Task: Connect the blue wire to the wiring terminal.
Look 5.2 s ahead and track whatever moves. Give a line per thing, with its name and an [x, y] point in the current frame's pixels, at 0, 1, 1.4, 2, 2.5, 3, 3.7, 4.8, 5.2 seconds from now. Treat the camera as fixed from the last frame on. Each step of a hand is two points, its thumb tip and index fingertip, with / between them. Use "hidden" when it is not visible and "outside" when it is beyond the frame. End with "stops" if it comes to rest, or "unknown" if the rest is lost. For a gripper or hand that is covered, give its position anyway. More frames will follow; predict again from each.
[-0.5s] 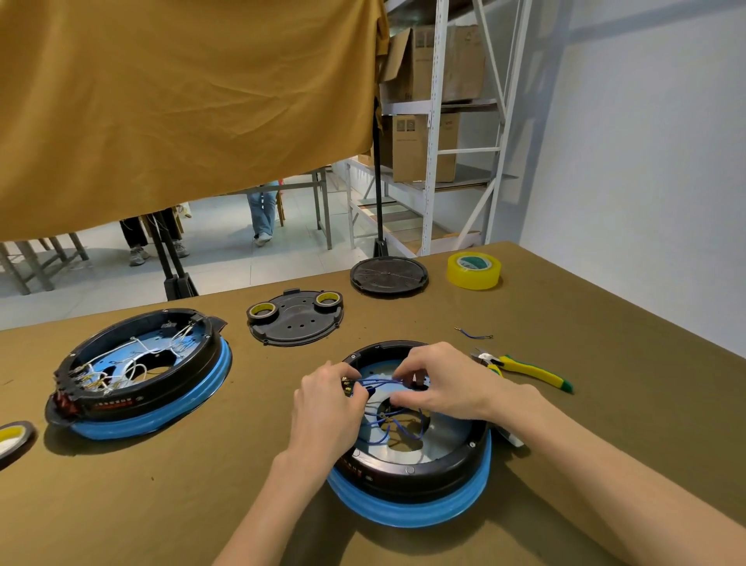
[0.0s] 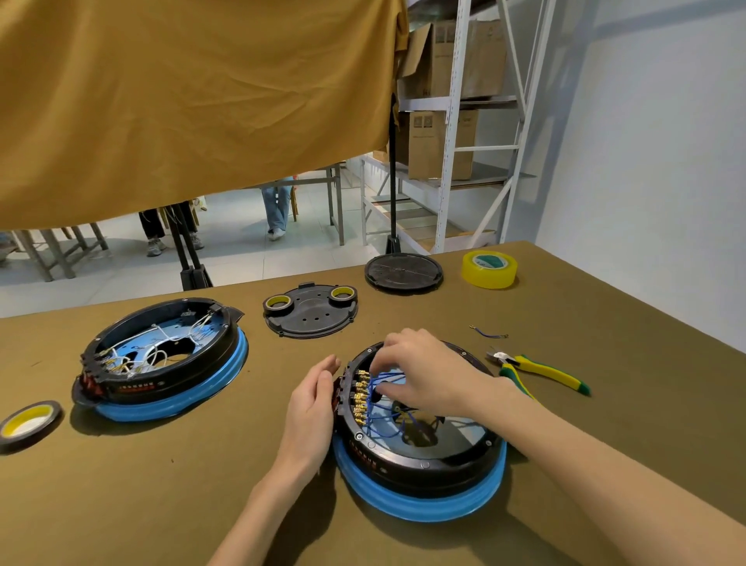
round black and blue housing with blue wires: [420, 432] [423, 434] [426, 433] [425, 427] [425, 421] [423, 421] [429, 423] [401, 430] [401, 429]
short blue wire: [488, 335] [488, 335] [488, 335] [488, 335] [478, 326] [460, 311] [429, 337] [445, 386] [446, 388]
left hand: [327, 368]/[334, 352] [340, 385]/[341, 362] [339, 384]/[340, 360] [356, 384]/[353, 349] [356, 376]/[356, 345] [355, 377]/[358, 345] [403, 344]/[412, 336] [444, 376]/[449, 378] [447, 377]/[453, 379]
right hand: [372, 384]/[366, 370] [369, 389]/[370, 392] [371, 390]/[365, 388] [419, 360]/[416, 361] [480, 327]/[485, 329] [458, 310]/[455, 316] [447, 331]/[439, 331] [455, 329]/[435, 337] [454, 331]/[435, 341]

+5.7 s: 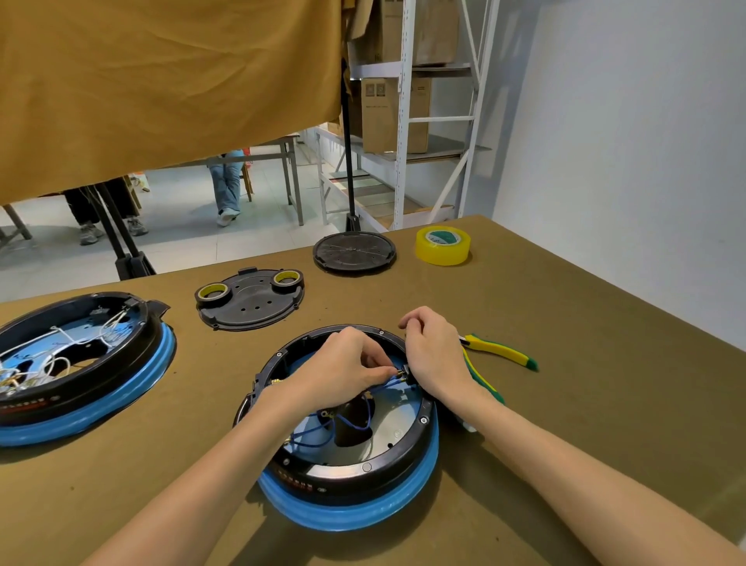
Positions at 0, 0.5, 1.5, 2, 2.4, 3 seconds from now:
round black and blue housing with blue wires: [343, 427] [343, 429] [342, 420] [340, 421] [306, 414] [298, 417]
left hand: [394, 366]/[395, 371] [395, 366]/[399, 374] [276, 350]/[288, 329] [251, 384]/[276, 368] [248, 415]/[261, 416] [303, 442]/[279, 417]
right hand: [414, 317]/[399, 324] [409, 338]/[403, 339] [375, 346]/[380, 343] [360, 339]/[381, 311] [354, 358]/[361, 328] [326, 438]/[335, 384]

